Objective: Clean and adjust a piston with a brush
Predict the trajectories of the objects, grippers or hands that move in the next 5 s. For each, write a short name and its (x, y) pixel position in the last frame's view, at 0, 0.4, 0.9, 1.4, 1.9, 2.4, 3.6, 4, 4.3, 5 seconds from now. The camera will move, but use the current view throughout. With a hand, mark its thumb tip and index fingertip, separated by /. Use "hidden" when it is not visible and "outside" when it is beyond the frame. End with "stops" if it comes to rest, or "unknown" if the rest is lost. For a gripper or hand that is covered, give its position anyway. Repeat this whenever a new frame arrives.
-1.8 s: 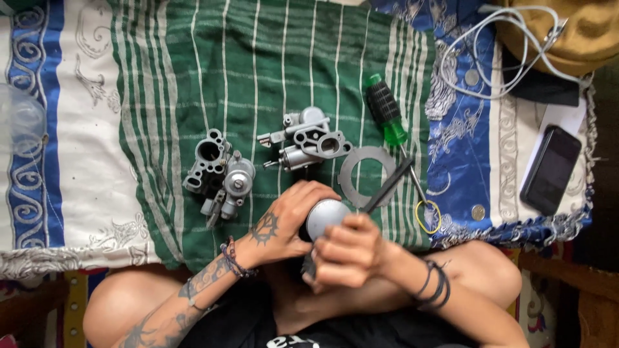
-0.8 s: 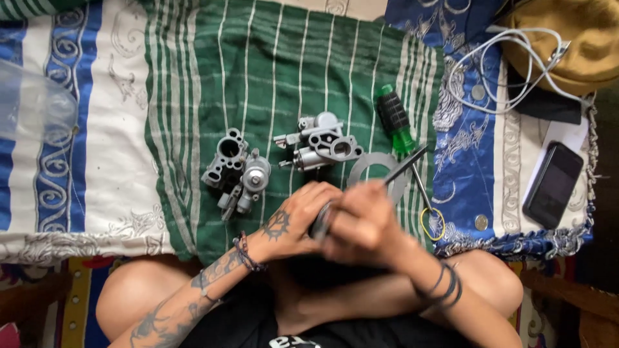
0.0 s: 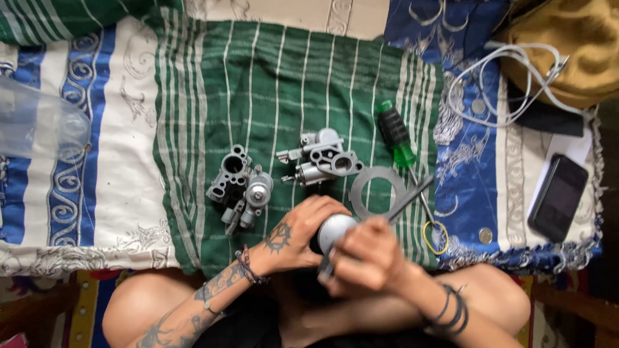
dark gray cleaning brush: (385, 220) (400, 199) (381, 225) (402, 198) (380, 226) (400, 198) (377, 227) (380, 221) (376, 229) (405, 229)
right hand: (325, 267)/(337, 257) (339, 249)/(351, 241) (329, 283)/(338, 262) (338, 245)/(358, 232) (322, 277)/(335, 260) (340, 245)/(355, 235) (320, 286)/(332, 268) (326, 276)/(338, 260) (322, 284)/(329, 268) (336, 269)/(354, 249)

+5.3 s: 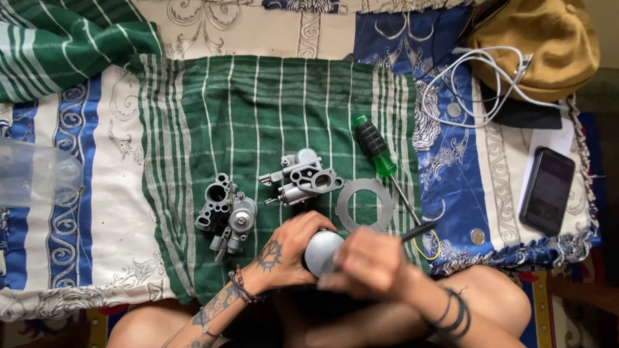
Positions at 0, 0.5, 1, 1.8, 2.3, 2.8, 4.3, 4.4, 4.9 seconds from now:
silver metal piston: (322, 252) (324, 253) (324, 252) (324, 253) (338, 249) (353, 253) (351, 243) (350, 244) (347, 248)
dark gray cleaning brush: (387, 242) (394, 243) (395, 233) (386, 226) (378, 258) (387, 267) (365, 287) (362, 270) (362, 265)
left hand: (335, 276)/(333, 232) (333, 273)/(333, 234) (334, 278)/(333, 233) (341, 273)/(335, 229) (345, 273)/(341, 223) (356, 275)/(339, 236) (335, 278)/(346, 218) stops
right hand: (320, 278)/(341, 259) (324, 275)/(348, 263) (324, 266)/(346, 254) (369, 221)/(373, 223) (360, 253)/(379, 234) (379, 267)/(387, 243) (352, 278)/(358, 255) (350, 265)/(355, 242) (349, 262)/(355, 234)

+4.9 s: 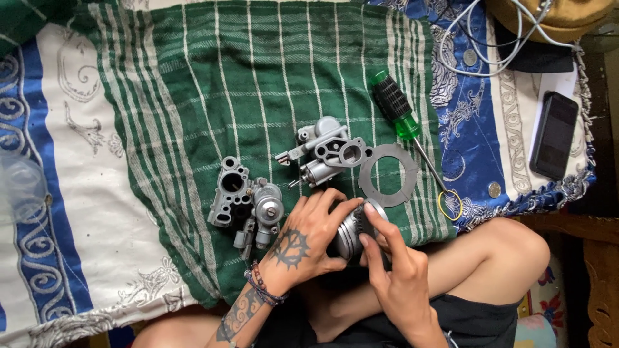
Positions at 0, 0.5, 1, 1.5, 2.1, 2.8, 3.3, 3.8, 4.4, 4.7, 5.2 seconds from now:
dark gray cleaning brush: (380, 246) (384, 258) (384, 280) (381, 279) (382, 280) (385, 258) (380, 275) (433, 206) (429, 194) (422, 201) (436, 188)
left hand: (343, 263)/(358, 200) (345, 272)/(358, 205) (347, 272)/(360, 202) (359, 255)/(356, 196) (361, 253)/(357, 184) (340, 255)/(353, 200) (337, 261)/(347, 204) (329, 250)/(348, 197) (323, 248)/(348, 199) (329, 254)/(348, 201) (334, 253)/(350, 201)
right hand: (365, 244)/(369, 215) (371, 249)/(378, 220) (367, 269)/(376, 243) (365, 266)/(374, 244) (372, 269)/(377, 243) (372, 256)/(377, 229) (365, 268)/(370, 241) (385, 224)/(387, 215) (354, 242)/(373, 220) (357, 247)/(375, 226) (371, 231)/(392, 214)

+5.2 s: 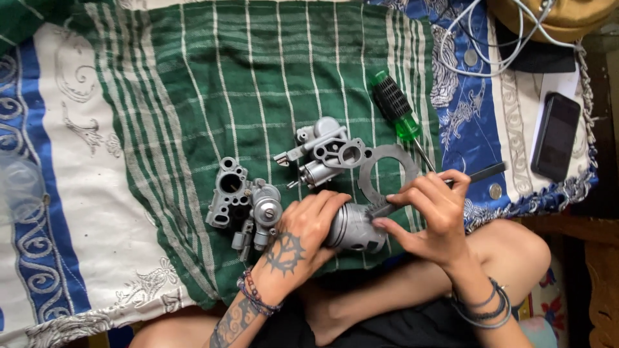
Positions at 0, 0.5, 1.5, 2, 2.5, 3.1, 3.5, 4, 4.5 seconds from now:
silver metal piston: (356, 228) (354, 225) (358, 232) (339, 232) (353, 237) (344, 241) (342, 243) (338, 241) (352, 237)
dark gray cleaning brush: (435, 189) (418, 195) (435, 184) (426, 249) (400, 232) (429, 187) (404, 227) (425, 180) (370, 201)
left hand: (333, 253)/(349, 201) (337, 248)/(355, 202) (365, 253)/(344, 210) (352, 257)/(331, 219) (346, 257)/(351, 245) (338, 255)/(336, 230) (365, 284)/(344, 222) (359, 270)/(336, 197) (375, 265)/(358, 219)
right hand: (370, 231)/(391, 214) (359, 246)/(377, 223) (381, 199)/(398, 184) (403, 254)/(405, 243) (377, 237)/(377, 232) (406, 192)/(410, 190) (400, 234)/(399, 218) (414, 184)/(414, 176) (363, 211)/(364, 201)

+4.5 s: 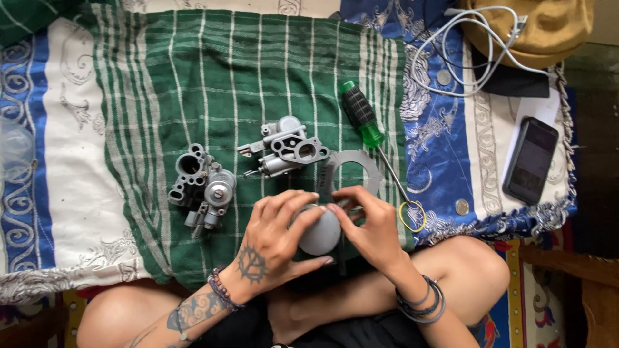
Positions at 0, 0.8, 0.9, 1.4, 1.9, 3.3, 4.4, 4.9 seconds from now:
silver metal piston: (318, 231) (304, 228) (304, 228) (304, 228) (304, 228) (304, 228) (272, 243) (269, 235)
dark gray cleaning brush: (339, 198) (323, 224) (328, 225) (318, 238) (292, 253) (309, 213) (332, 197) (316, 217)
left hand: (334, 258)/(322, 212) (336, 283)/(344, 273) (342, 293)/(354, 282) (305, 325)/(323, 327) (318, 319)/(326, 335) (313, 304)/(348, 306) (283, 232)/(271, 215) (287, 233)/(265, 209)
right hand: (331, 207)/(333, 198) (547, 197)/(528, 177) (550, 183)/(528, 163) (596, 188)/(579, 163) (567, 165)/(539, 147) (317, 223)/(293, 196) (288, 243)/(322, 214) (278, 275)/(311, 230)

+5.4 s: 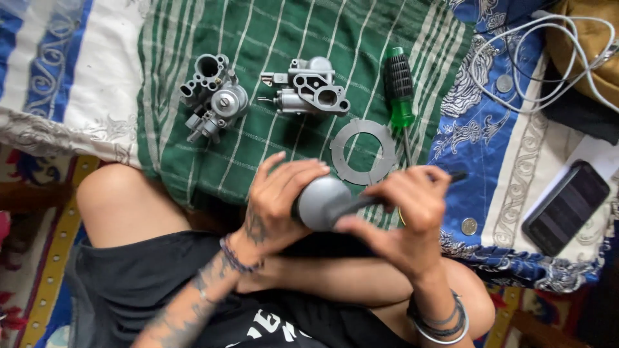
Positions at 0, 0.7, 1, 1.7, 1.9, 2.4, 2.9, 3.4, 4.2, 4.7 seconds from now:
silver metal piston: (321, 203) (248, 181) (240, 180) (256, 200) (304, 170) (322, 139) (321, 120) stops
dark gray cleaning brush: (387, 195) (339, 102) (350, 89) (380, 198) (386, 213) (427, 210) (427, 221) (413, 219) (468, 176) (406, 227)
gray carburetor with oval flange: (308, 89) (308, 89) (303, 93) (337, 204) (362, 220) (376, 201) (393, 189) (373, 211) (379, 199) (377, 202)
left hand: (332, 205)/(325, 171) (284, 195)/(240, 152) (275, 199)/(238, 155) (291, 220)/(265, 170) (312, 187)/(322, 134) (306, 149)/(329, 114) (357, 188)/(404, 160) (357, 225)/(372, 191) (363, 218)/(370, 176) (358, 217)/(360, 185)
right hand: (333, 224)/(368, 203) (299, 137)/(308, 58) (320, 131)/(311, 76) (341, 205)/(360, 221) (368, 210)/(374, 217) (408, 206)/(403, 189) (404, 209)/(410, 194) (396, 215)/(387, 204) (442, 172)/(451, 156) (374, 220)/(389, 187)

